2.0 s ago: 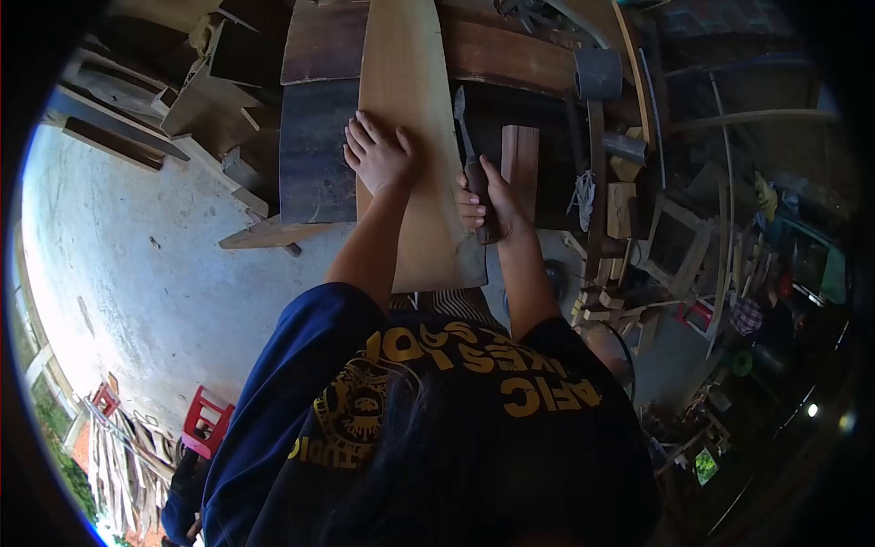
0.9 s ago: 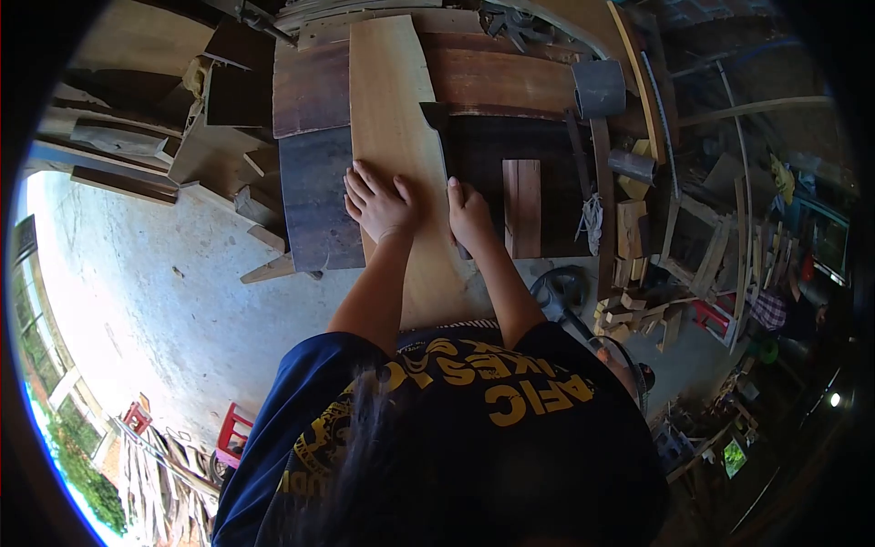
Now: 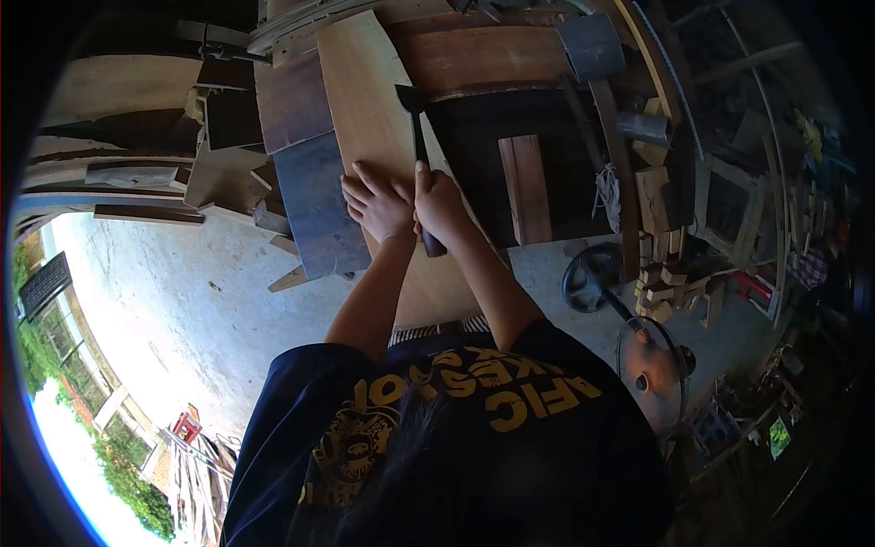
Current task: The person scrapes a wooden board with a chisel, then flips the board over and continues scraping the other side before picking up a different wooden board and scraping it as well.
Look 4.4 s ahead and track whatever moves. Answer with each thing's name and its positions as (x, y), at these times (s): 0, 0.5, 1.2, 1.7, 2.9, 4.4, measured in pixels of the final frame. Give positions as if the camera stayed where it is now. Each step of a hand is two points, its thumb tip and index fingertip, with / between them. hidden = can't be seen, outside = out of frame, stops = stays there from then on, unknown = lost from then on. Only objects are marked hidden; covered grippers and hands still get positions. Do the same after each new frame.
wide-bladed chisel with dark handle: (422, 161) (437, 113) (485, 228) (487, 224) (427, 106) (395, 64)
left hand: (394, 178)/(352, 166) (406, 182)/(361, 165) (414, 110)/(394, 81) (407, 66)/(409, 58) (406, 150)/(373, 122) unknown
right hand: (418, 163)/(418, 195) (449, 92)/(426, 127) (486, 245)/(485, 258) (487, 237)/(492, 251) (432, 109)/(435, 138) (393, 63)/(400, 92)

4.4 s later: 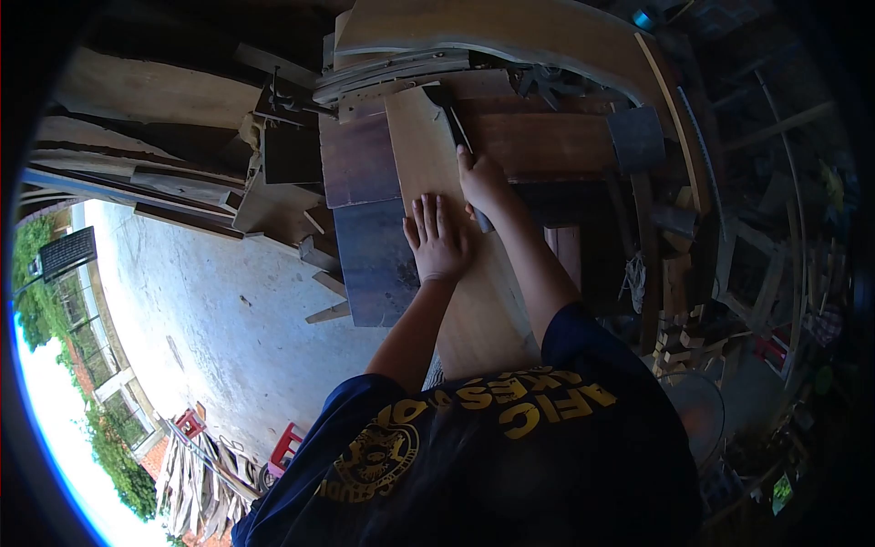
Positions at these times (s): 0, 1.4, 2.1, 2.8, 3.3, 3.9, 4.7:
wide-bladed chisel with dark handle: (461, 148) (469, 151) (477, 155) (474, 154) stops
right hand: (460, 148)/(463, 175) (470, 148)/(476, 179) (481, 152)/(488, 179) (477, 148)/(486, 184) (469, 146)/(478, 181) (473, 158)/(486, 176) (470, 156)/(482, 179)

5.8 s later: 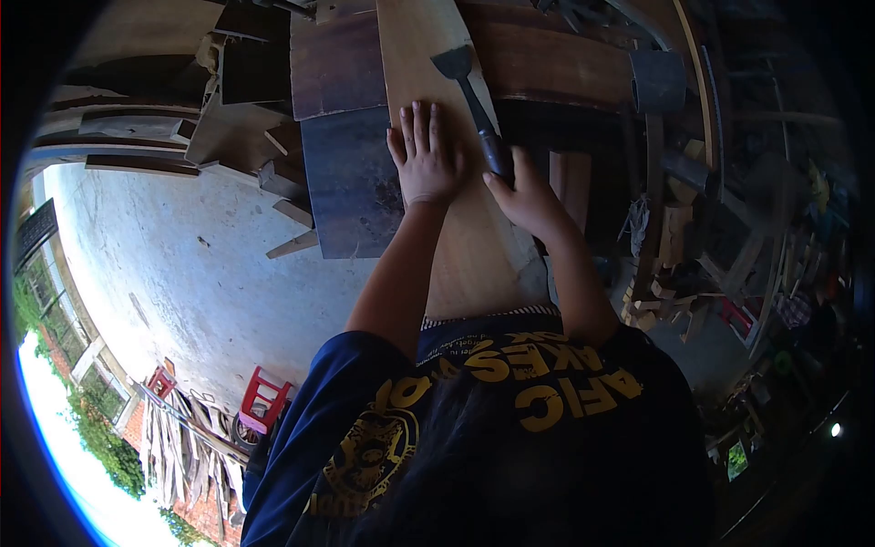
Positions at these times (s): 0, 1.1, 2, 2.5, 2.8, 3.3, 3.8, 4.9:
wide-bladed chisel with dark handle: (481, 120) (473, 85) (460, 60) (488, 103) (496, 116) (502, 115) (493, 82) (497, 75)
left hand: (457, 143)/(429, 107) (445, 142)/(412, 113) unknown
right hand: (493, 172)/(507, 157) (481, 122)/(484, 83) (465, 87)/(471, 49) (494, 140)/(499, 103) (500, 152)/(507, 115) (505, 149)/(511, 112) (498, 115)/(500, 79) (505, 108)/(499, 82)

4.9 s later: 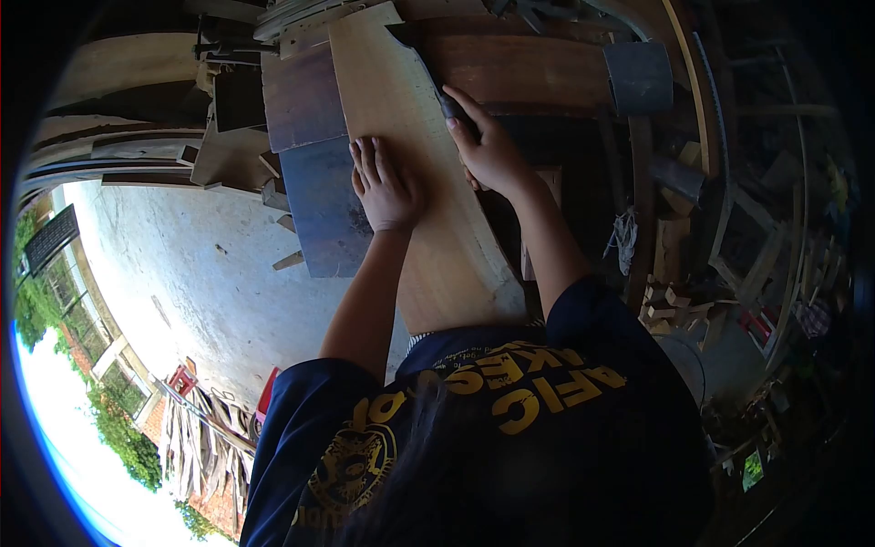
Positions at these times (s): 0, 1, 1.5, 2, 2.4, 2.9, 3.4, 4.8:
wide-bladed chisel with dark handle: (443, 96) (437, 89) (443, 92) (437, 76) (440, 81) (433, 76) (427, 82) (432, 105)
right hand: (452, 131)/(449, 102) (448, 119)/(444, 90) (454, 115)/(447, 87) (448, 102)/(445, 74) (449, 105)/(444, 76) (442, 107)/(439, 77) (432, 108)/(432, 74) (436, 132)/(440, 96)

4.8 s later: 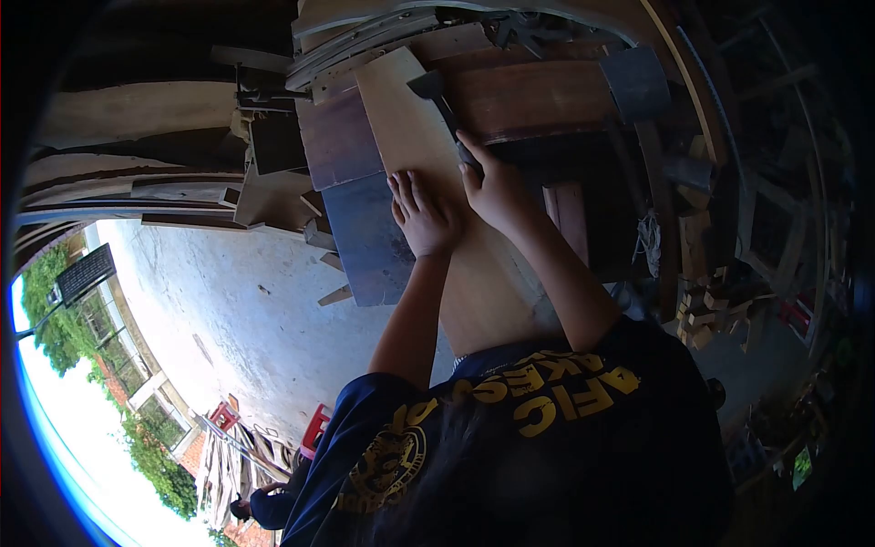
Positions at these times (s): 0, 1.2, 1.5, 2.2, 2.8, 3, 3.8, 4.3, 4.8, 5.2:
wide-bladed chisel with dark handle: (457, 137) (453, 133) (452, 126) (454, 120) (447, 101) (454, 102) (572, 312) (577, 328) (564, 314) (562, 311)
right hand: (464, 160)/(462, 128) (460, 156)/(457, 125) (457, 146)/(454, 114) (458, 141)/(456, 111) (455, 122)/(447, 96) (464, 122)/(455, 95) (575, 352)/(585, 318) (582, 359)/(590, 329) (568, 343)/(574, 312) (566, 339)/(573, 309)

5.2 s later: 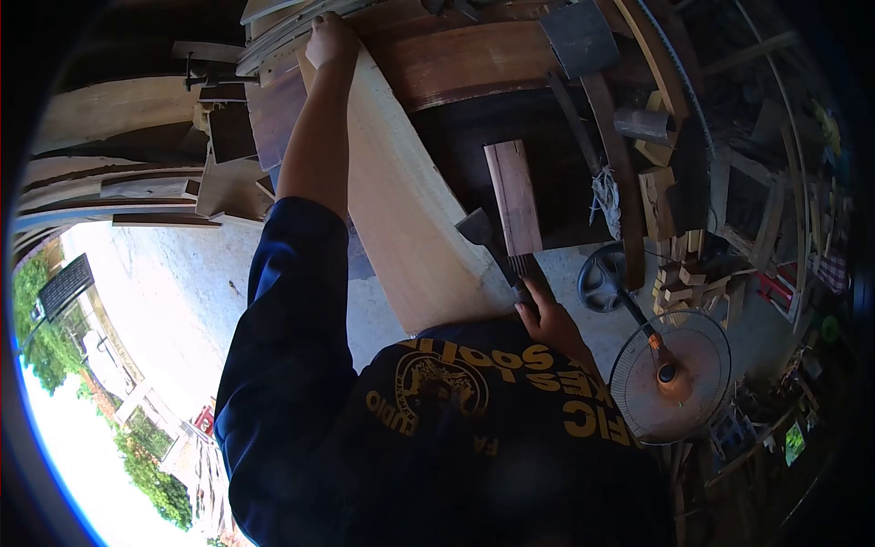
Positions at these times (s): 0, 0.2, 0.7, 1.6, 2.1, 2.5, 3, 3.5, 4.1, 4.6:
wide-bladed chisel with dark handle: (514, 278) (513, 279) (512, 280) (460, 228) (460, 230) (465, 234) (453, 231) (451, 219) stops
left hand: (341, 21)/(335, 20) (339, 22)/(330, 19) (346, 25)/(332, 26) (395, 212)/(367, 185) stops
right hand: (520, 307)/(526, 275) (521, 308)/(527, 277) (517, 308)/(524, 277) (467, 259)/(475, 228) (464, 258)/(464, 235) (468, 259)/(472, 232) (456, 256)/(459, 227) (457, 247)/(460, 220) (445, 238)/(449, 211) (469, 221)/(449, 236)

